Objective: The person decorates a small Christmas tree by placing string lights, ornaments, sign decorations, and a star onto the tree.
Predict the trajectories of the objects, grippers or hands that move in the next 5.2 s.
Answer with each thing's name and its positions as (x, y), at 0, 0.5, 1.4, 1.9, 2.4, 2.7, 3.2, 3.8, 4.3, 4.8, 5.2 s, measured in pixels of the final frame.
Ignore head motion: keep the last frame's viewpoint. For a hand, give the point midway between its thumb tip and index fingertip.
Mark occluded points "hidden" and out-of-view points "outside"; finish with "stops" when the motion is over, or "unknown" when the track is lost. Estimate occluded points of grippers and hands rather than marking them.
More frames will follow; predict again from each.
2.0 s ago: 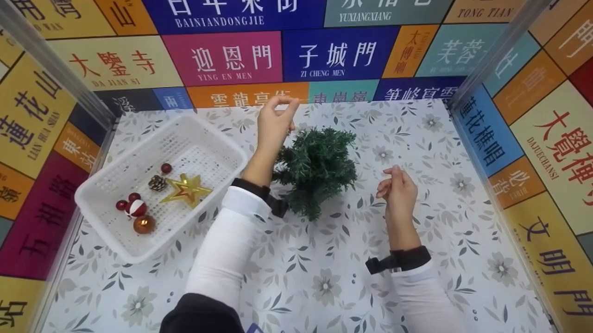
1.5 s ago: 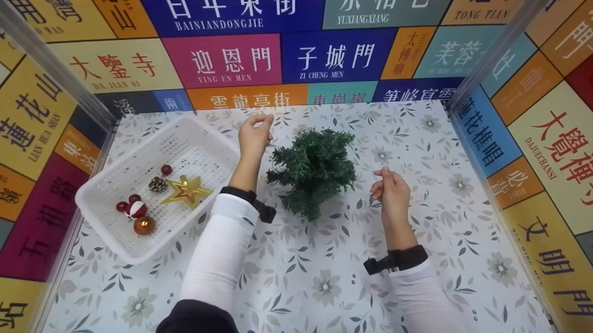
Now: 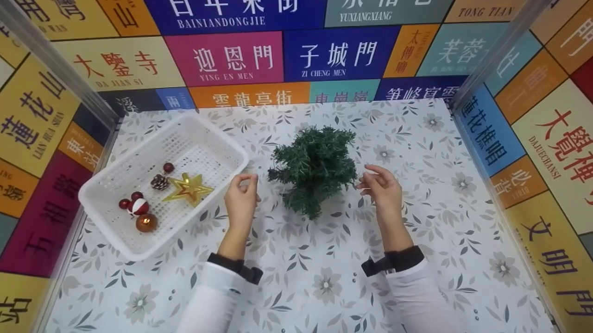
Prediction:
thin wire string lights: (312, 178) (313, 180) (312, 184) (313, 184) (312, 187) (311, 190) (308, 199) (323, 205) (322, 201) (320, 199) (316, 194)
left hand: (263, 171) (279, 196) (293, 203) (293, 201) (296, 201) (299, 201) (303, 200) (309, 197) (315, 195) (319, 193) (322, 192)
right hand: (370, 166) (364, 162) (366, 160) (373, 160) (347, 194) (310, 217) (305, 226) (354, 200) (356, 206) (349, 215) (332, 216)

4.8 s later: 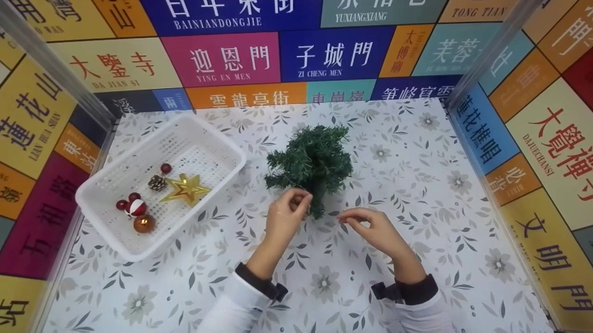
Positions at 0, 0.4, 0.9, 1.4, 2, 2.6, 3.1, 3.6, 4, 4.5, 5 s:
thin wire string lights: (318, 198) (313, 192) (312, 190) (314, 188) (313, 190) (313, 183) (310, 175) stops
left hand: (317, 192) (319, 191) (321, 191) (312, 190) (306, 188) (297, 167) (297, 140) (292, 130) (293, 133) stops
right hand: (347, 213) (329, 214) (316, 220) (333, 210) (337, 203) (351, 180) (356, 167) (355, 160) (356, 157) (356, 155) (351, 162)

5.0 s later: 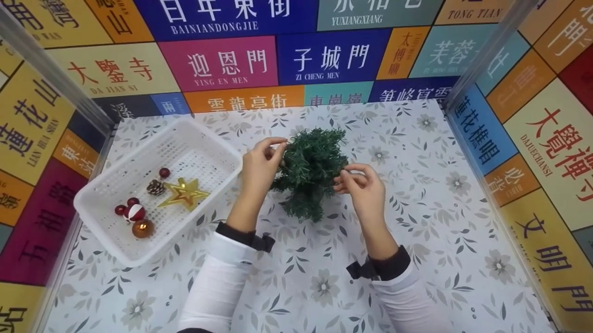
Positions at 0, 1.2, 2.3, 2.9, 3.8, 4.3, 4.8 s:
shiny gold ball ornament: (143, 228) (143, 228) (143, 228) (143, 228) hidden hidden (154, 203)
left hand: (293, 137) (297, 142) (245, 160) (190, 170) (165, 219) unknown
right hand: (348, 165) (345, 172) (383, 178) (382, 188) (379, 193) stops

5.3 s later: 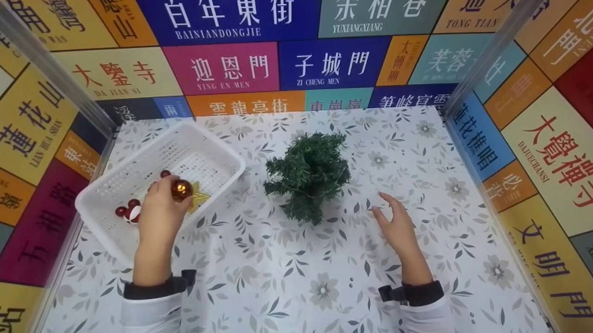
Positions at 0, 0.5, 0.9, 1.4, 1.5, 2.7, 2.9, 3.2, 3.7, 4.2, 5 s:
shiny gold ball ornament: (182, 191) (244, 205) (279, 226) (303, 243) (305, 245) (306, 252) (306, 253) (308, 252) (313, 244) stops
left hand: (190, 184) (253, 201) (287, 223) (309, 241) (312, 244) (315, 250) (316, 249) (316, 248) (318, 238) (320, 234) (319, 233)
right hand: (382, 196) (371, 202) (355, 212) (330, 223) (325, 226) (328, 228) (326, 229) stops

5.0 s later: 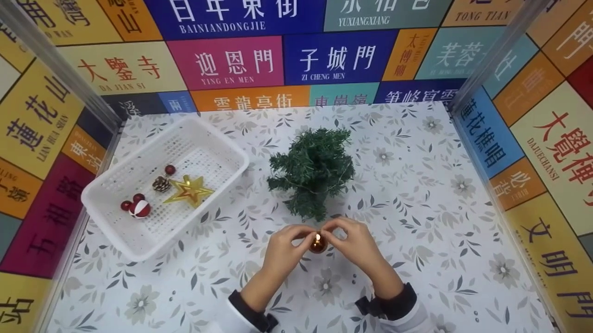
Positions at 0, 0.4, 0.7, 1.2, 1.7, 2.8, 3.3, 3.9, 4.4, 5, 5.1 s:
shiny gold ball ornament: (317, 243) (321, 241) (329, 230) (336, 209) (335, 204) stops
left hand: (322, 229) (323, 227) (330, 216) (337, 196) (335, 188) (335, 191) (332, 192) (292, 186) (210, 167) (146, 191) (145, 193)

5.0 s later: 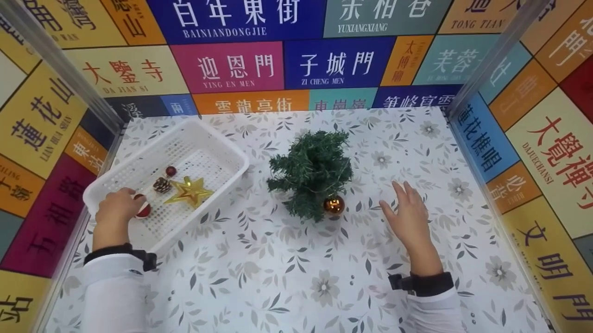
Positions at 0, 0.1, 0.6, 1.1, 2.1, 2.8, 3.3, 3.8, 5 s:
red and white ball ornament: (143, 208) (143, 208) (145, 209) (157, 198) (190, 169) (262, 202) (291, 217) (288, 217) (300, 225)
left hand: (147, 191) (146, 193) (155, 202) (157, 208) (198, 164) (272, 198) (301, 214) stops
right hand: (393, 188) (392, 188) (390, 189) (388, 191) (392, 184) (362, 192) (321, 212) (313, 217) (308, 210)

